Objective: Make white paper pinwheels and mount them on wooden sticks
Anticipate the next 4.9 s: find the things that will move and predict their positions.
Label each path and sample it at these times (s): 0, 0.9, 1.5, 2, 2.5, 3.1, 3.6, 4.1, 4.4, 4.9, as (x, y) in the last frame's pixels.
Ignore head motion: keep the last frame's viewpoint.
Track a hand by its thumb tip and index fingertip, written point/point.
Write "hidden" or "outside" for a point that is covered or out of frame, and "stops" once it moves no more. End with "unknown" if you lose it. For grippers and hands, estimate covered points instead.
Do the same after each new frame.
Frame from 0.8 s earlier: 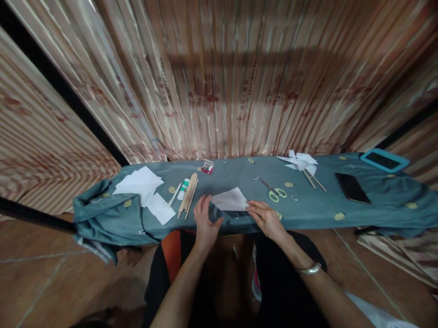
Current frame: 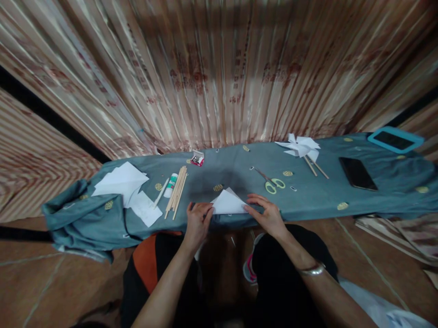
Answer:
square white paper sheet: (228, 203) (227, 202) (228, 202) (227, 202) (229, 203) (230, 204) (228, 202) (242, 185) (229, 196) (227, 201)
left hand: (211, 208)/(216, 208) (225, 230)/(228, 210) (226, 231)/(227, 211) (226, 233)/(227, 211) (223, 232)/(227, 212) (209, 235)/(212, 213) (210, 232)/(212, 212) (217, 223)/(212, 203) (222, 218)/(230, 206) (217, 215)/(224, 214)
right hand: (245, 206)/(245, 203) (241, 200)/(242, 205) (241, 200)/(242, 204) (236, 202)/(238, 193) (237, 209)/(242, 196) (263, 209)/(261, 199) (245, 206)/(245, 205) (259, 195)/(257, 195) (237, 220)/(234, 220) (252, 206)/(237, 198)

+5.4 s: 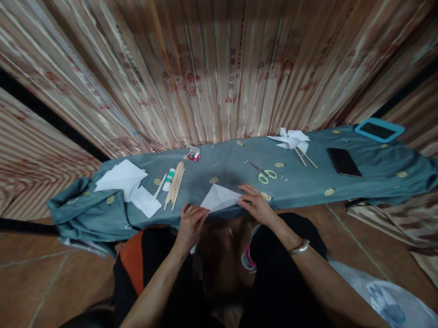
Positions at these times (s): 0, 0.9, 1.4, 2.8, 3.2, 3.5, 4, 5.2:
left hand: (205, 213)/(210, 212) (227, 222)/(227, 202) (226, 218)/(225, 198) unknown
right hand: (238, 201)/(237, 203) (234, 197)/(238, 202) (236, 194)/(239, 198) (234, 195)/(237, 192) (228, 200)/(233, 189) (236, 199)/(239, 187) (240, 203)/(229, 198) (236, 208)/(225, 201)

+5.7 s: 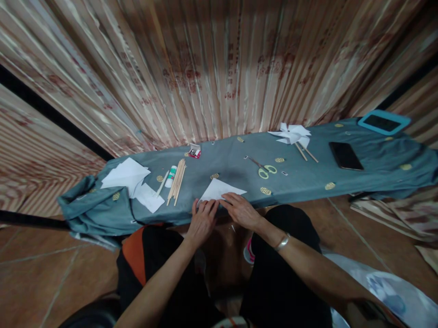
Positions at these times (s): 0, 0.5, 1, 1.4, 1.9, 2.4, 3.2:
left hand: (214, 216)/(219, 201) (195, 220)/(203, 207) (188, 223)/(192, 208) (205, 209)/(202, 193) (196, 195)/(194, 188) (209, 198)/(208, 196) (210, 188)/(207, 189)
right hand: (227, 208)/(218, 203) (248, 203)/(238, 196) (251, 195)/(244, 189) (229, 190)/(229, 184) (232, 187)/(229, 185) (234, 186)/(233, 185) (228, 189)/(226, 185)

